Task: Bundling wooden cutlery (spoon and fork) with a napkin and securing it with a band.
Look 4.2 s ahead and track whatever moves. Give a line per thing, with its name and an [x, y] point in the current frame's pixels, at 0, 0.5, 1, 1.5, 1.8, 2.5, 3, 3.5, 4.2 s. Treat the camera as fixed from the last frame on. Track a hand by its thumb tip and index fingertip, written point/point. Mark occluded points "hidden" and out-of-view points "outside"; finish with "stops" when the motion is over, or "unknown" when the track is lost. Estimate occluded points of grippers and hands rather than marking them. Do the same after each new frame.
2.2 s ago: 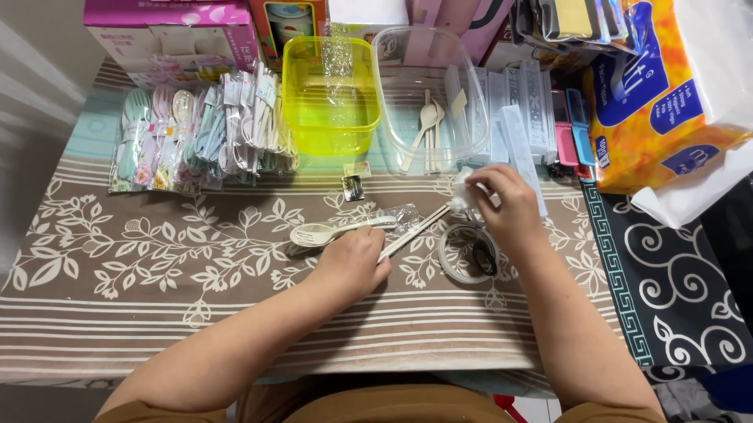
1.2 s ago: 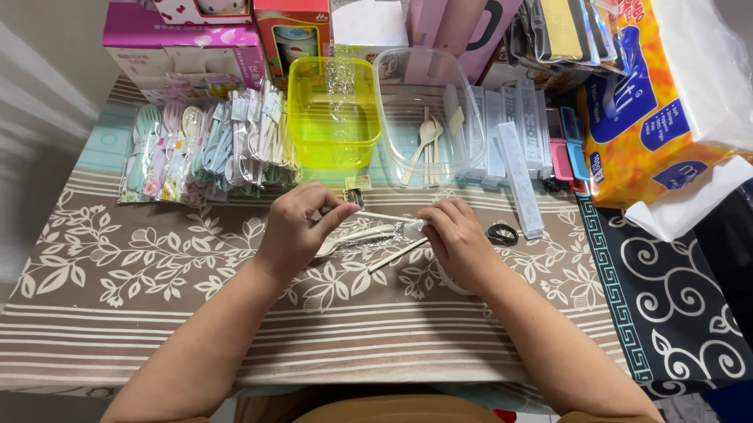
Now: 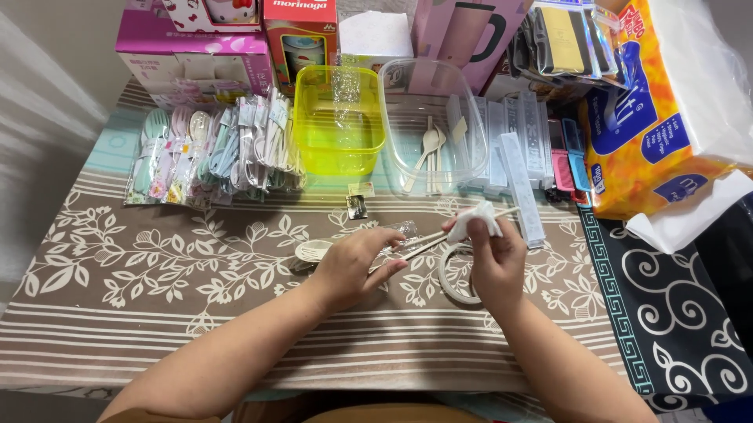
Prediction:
cream chopstick: [421, 242] [391, 282] [387, 236] [342, 195] [351, 201] [372, 226] [399, 206] [448, 204] [471, 200]
crumpled white tissue: [474, 220] [409, 259] [389, 267] [399, 251] [471, 196] [451, 204] stops
spoon and fork in clear sleeve: [329, 248] [329, 248] [329, 248] [329, 248] [329, 248] [329, 248] [329, 248] [329, 248] [362, 238]
left hand: [406, 260]/[405, 238] [397, 256]/[401, 232] [395, 247]/[393, 239] [336, 189]/[323, 190] [339, 192]/[329, 188] [373, 219]/[363, 212] [348, 196]/[340, 194] [354, 200]/[350, 205] [320, 254]/[308, 240]
right hand: [471, 219]/[458, 226] [402, 264]/[405, 269] [385, 272]/[393, 273] [397, 256]/[397, 258] [470, 209]/[474, 193] [407, 245]/[403, 234] [441, 216]/[436, 212] [483, 195]/[469, 223] [541, 181]/[525, 209]

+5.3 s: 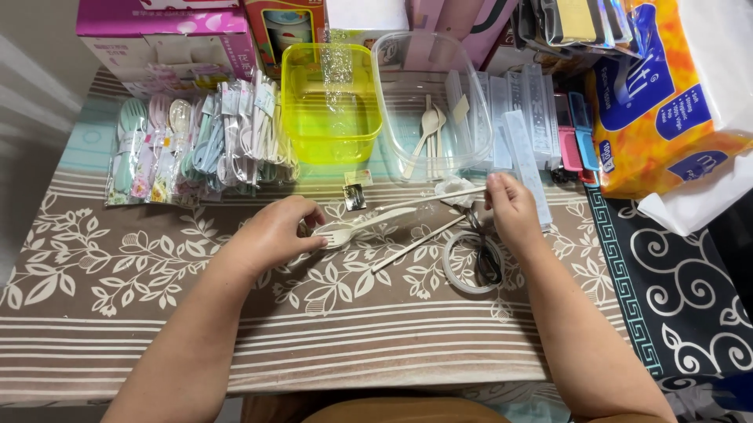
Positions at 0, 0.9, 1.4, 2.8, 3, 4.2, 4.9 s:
cream chopstick: [433, 199] [410, 216] [390, 223] hidden hidden hidden hidden
cream chopstick: [418, 243] [418, 243] [418, 243] [418, 243] [418, 243] [354, 223] [419, 246]
crumpled white tissue: [454, 190] [454, 190] [454, 190] [454, 190] [451, 195] [413, 228] [453, 206]
left hand: [322, 243]/[320, 227] [320, 243]/[317, 227] [325, 250]/[322, 231] [316, 238]/[313, 223] [342, 235]/[337, 215] [283, 205]/[285, 199] [395, 250]/[398, 225]
right hand: [489, 177]/[483, 206] [467, 192]/[465, 209] [444, 201]/[434, 212] [382, 281]/[385, 278] [449, 200]/[452, 191] [413, 230]/[411, 226] [440, 216]/[428, 222]

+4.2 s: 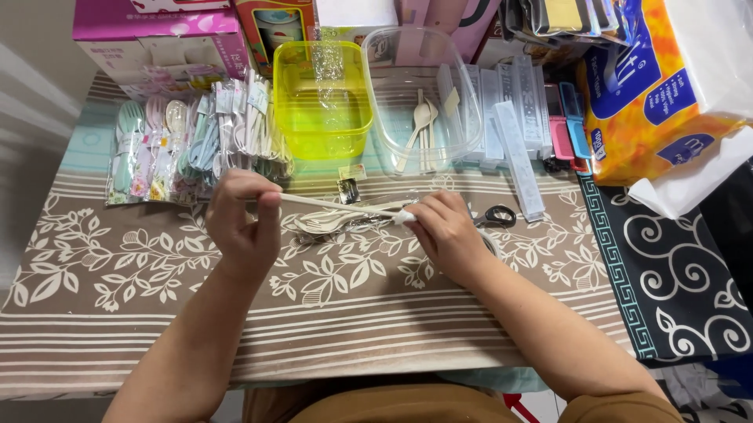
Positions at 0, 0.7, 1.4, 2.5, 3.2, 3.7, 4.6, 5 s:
cream chopstick: [339, 207] [410, 229] [348, 201] [366, 194] [487, 106] [447, 158] [410, 213] [388, 217]
crumpled white tissue: [404, 217] [442, 195] [407, 212] [454, 182] stops
spoon and fork in clear sleeve: [351, 221] [351, 221] [351, 221] [351, 221] [351, 221] [388, 210] [358, 221] [361, 219]
left hand: [275, 196]/[277, 191] [387, 239]/[389, 215] [326, 195]/[339, 194] [338, 188]/[336, 178] [466, 181]/[463, 187] [388, 190]/[374, 194] [317, 239]/[314, 216] [318, 239]/[315, 218]
right hand: [405, 220]/[403, 216] [429, 205]/[419, 211] [413, 214]/[415, 207] [424, 207]/[418, 198] [516, 153]/[517, 143] [505, 173]/[495, 161] [467, 206]/[455, 198] [443, 211]/[436, 207]

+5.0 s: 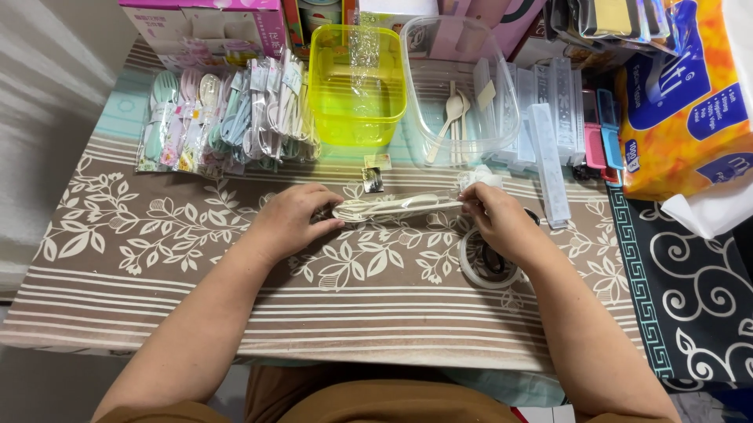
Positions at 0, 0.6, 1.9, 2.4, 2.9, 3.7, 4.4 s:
spoon and fork in clear sleeve: [388, 208] [392, 230] [385, 250] [390, 249] [389, 226] [398, 214] [386, 228]
small black label: [372, 180] [372, 180] [375, 178] [434, 196] [458, 200] [422, 217] [444, 199]
left hand: [342, 224]/[340, 203] [373, 245]/[361, 235] [369, 187]/[368, 169] [414, 246]/[406, 211] [369, 256]/[383, 211] [406, 219]/[408, 193] [367, 228]/[361, 217]
right hand: [469, 208]/[462, 203] [447, 204]/[444, 196] [424, 221]/[437, 198] [446, 200]/[444, 190] [470, 194]/[465, 183] [423, 232]/[423, 208] [455, 189]/[445, 184]

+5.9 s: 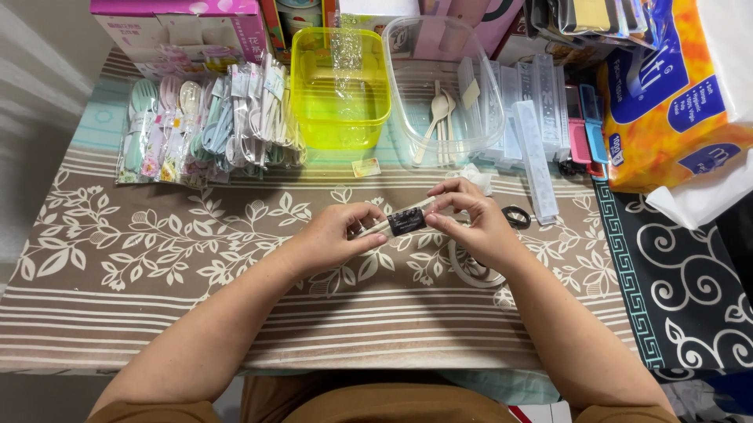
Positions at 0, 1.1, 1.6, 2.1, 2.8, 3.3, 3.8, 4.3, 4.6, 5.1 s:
spoon and fork in clear sleeve: [386, 227] [379, 216] [356, 228] [400, 217] [374, 221] [345, 226] stops
small black label: [407, 221] [388, 206] [383, 209] hidden hidden [375, 206] hidden hidden hidden hidden
white tape roll: [478, 258] [478, 258] [478, 258] [478, 258] [447, 213] [416, 180] [432, 165] [425, 193] [435, 197] [433, 198]
black-handled scissors: [509, 219] [509, 219] [509, 219] [487, 212] [470, 202] stops
left hand: [383, 238]/[383, 223] [399, 182]/[399, 173] [407, 169]/[409, 169] [400, 204]/[398, 190] [415, 221]/[416, 219] [378, 177]/[392, 176] [395, 195]/[406, 188] [418, 201]/[409, 210] [416, 230]/[415, 218] [420, 231]/[420, 217]
right hand: [426, 220]/[425, 216] [411, 200]/[416, 171] [419, 189]/[421, 181] [508, 222]/[511, 219] [485, 226]/[486, 221] [473, 178]/[442, 178] [474, 134]/[454, 164] [445, 188]/[436, 205] [467, 177]/[460, 199] [464, 191]/[459, 214]

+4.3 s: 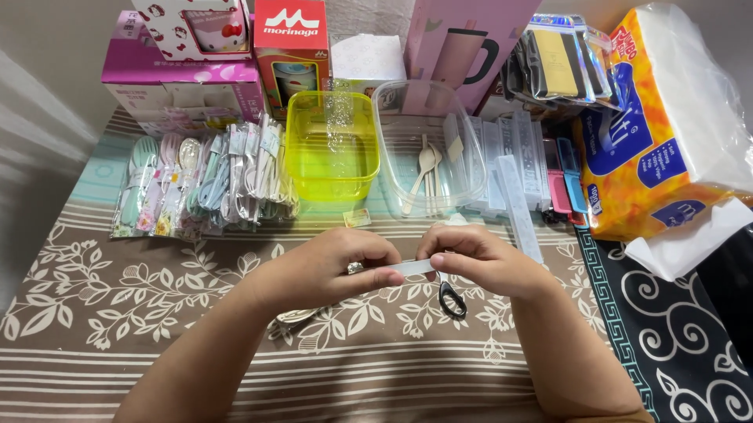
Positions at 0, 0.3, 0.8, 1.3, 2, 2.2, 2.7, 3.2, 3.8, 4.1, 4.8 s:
white tape roll: [409, 267] [419, 270] [417, 273] [414, 265] [415, 264] [412, 267] [410, 259] [423, 236] [423, 235] [415, 240] [404, 272]
black-handled scissors: [448, 289] [448, 289] [448, 289] [448, 289] [448, 289] [448, 289] [448, 289] [448, 289] [448, 289] [448, 289] [444, 273]
left hand: [403, 275]/[396, 280] [401, 304]/[401, 290] [406, 305]/[405, 288] [406, 275]/[397, 273] [416, 273]/[404, 273] [414, 274]/[398, 273] [418, 268]/[420, 247] [417, 250]/[415, 241] [405, 236]/[403, 236] [403, 232]/[402, 229] [402, 245]/[404, 239]
right hand: [430, 258]/[422, 273] [451, 246]/[445, 266] [447, 263]/[444, 283] [448, 261]/[436, 284] [441, 264]/[434, 289] [433, 265]/[435, 291] [430, 257]/[431, 288] [426, 262]/[425, 274] [415, 261]/[414, 269] [412, 260]/[410, 269] [467, 292]/[469, 270]

